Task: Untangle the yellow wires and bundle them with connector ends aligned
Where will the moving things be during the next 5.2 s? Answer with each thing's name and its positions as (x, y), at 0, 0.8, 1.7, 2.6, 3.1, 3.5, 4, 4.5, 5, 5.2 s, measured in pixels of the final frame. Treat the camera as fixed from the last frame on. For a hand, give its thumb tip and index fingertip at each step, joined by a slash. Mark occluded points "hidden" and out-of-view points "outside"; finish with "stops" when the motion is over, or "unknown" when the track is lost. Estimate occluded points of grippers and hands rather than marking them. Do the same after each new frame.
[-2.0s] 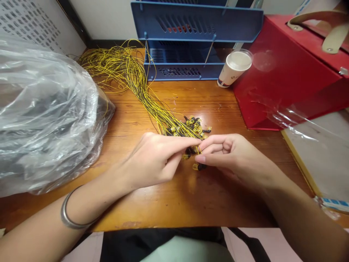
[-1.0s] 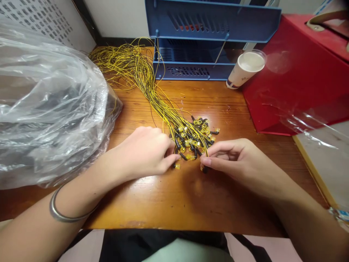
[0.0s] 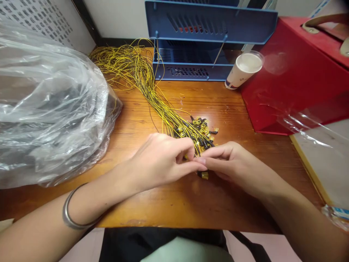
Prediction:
left hand: (203, 165)/(187, 164) (166, 158)/(163, 162) (173, 136)/(158, 147) (198, 158)/(192, 166) (201, 155)/(191, 164) (197, 145)/(189, 168) (209, 147)/(204, 164) (207, 141)/(198, 163) (210, 145)/(196, 169) (210, 143)/(199, 169)
right hand: (194, 163)/(198, 177) (193, 159)/(193, 170) (194, 157)/(194, 165) (194, 159)/(196, 164) (193, 165)/(186, 159) (193, 164)/(189, 166) (196, 155)/(206, 175) (194, 163)/(194, 176) (194, 157)/(194, 176) (193, 157)/(198, 176)

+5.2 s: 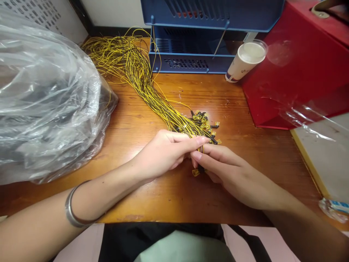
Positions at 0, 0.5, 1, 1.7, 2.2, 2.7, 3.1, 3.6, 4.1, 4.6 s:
left hand: (209, 137)/(197, 163) (214, 147)/(191, 173) (206, 144)/(184, 173) (176, 139)/(163, 147) (197, 153)/(176, 160) (188, 141)/(169, 153) (198, 142)/(184, 163) (203, 144)/(186, 170) (202, 143)/(193, 162) (208, 143)/(186, 168)
right hand: (191, 152)/(196, 171) (190, 160)/(187, 184) (186, 161)/(186, 204) (191, 153)/(187, 184) (193, 145)/(190, 173) (192, 150)/(186, 168) (191, 151)/(185, 174) (197, 140)/(183, 175) (193, 150)/(184, 192) (186, 169)/(198, 208)

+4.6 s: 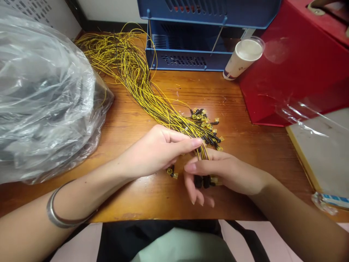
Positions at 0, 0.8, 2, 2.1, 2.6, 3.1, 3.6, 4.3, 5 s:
left hand: (206, 140)/(184, 166) (183, 152)/(170, 164) (193, 140)/(172, 161) (186, 149)/(166, 162) (185, 151)/(173, 163) (201, 143)/(191, 160) (188, 140)/(176, 158) (181, 155)/(174, 156) (196, 140)/(189, 176)
right hand: (184, 167)/(195, 205) (190, 146)/(182, 168) (193, 153)/(204, 195) (196, 149)/(199, 187) (192, 149)/(186, 169) (194, 142)/(186, 167) (188, 159)/(209, 190) (190, 143)/(182, 165) (185, 161)/(192, 184)

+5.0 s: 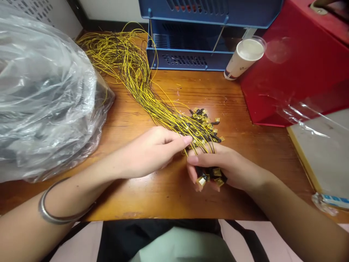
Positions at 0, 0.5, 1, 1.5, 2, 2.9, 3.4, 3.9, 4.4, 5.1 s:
left hand: (197, 140)/(189, 175) (177, 138)/(165, 149) (183, 132)/(172, 143) (180, 130)/(173, 141) (196, 139)/(187, 158) (168, 132)/(162, 139) (169, 138)/(170, 142) (182, 165)/(183, 170) (182, 156)/(180, 156) (167, 138)/(166, 143)
right hand: (185, 161)/(193, 184) (191, 153)/(202, 186) (190, 149)/(195, 179) (187, 152)/(192, 182) (193, 139)/(183, 157) (192, 146)/(208, 182) (192, 144)/(198, 178) (187, 150)/(185, 171) (183, 171)/(191, 198) (195, 143)/(193, 169)

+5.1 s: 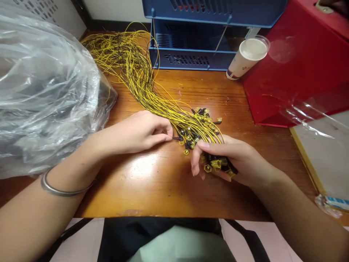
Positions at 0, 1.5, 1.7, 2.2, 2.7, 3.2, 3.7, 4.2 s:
left hand: (169, 137)/(168, 142) (176, 144)/(179, 146) (178, 144)/(184, 146) (181, 141)/(185, 144) (192, 151)/(209, 152) (191, 141)/(191, 139) (189, 141)/(188, 142) (173, 129)/(166, 136)
right hand: (197, 142)/(195, 168) (198, 151)/(204, 180) (198, 151)/(201, 178) (196, 150)/(200, 175) (197, 144)/(192, 162) (197, 146)/(199, 166) (194, 152)/(207, 171) (199, 140)/(216, 163)

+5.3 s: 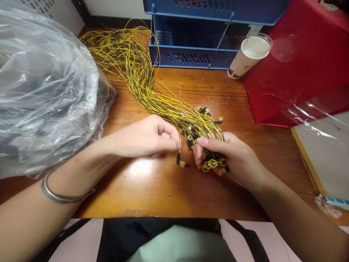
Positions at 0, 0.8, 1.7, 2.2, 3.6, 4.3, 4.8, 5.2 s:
left hand: (177, 147)/(174, 155) (197, 147)/(187, 149) (180, 126)/(175, 136) (175, 127)/(172, 138) (205, 136)/(201, 142) (174, 128)/(162, 140) (175, 132)/(159, 146) (201, 152)/(193, 165)
right hand: (197, 140)/(198, 161) (195, 143)/(195, 166) (195, 144)/(206, 168) (194, 143)/(198, 163) (195, 147)/(194, 167) (195, 146)/(195, 166) (193, 146)/(192, 165) (194, 142)/(190, 164)

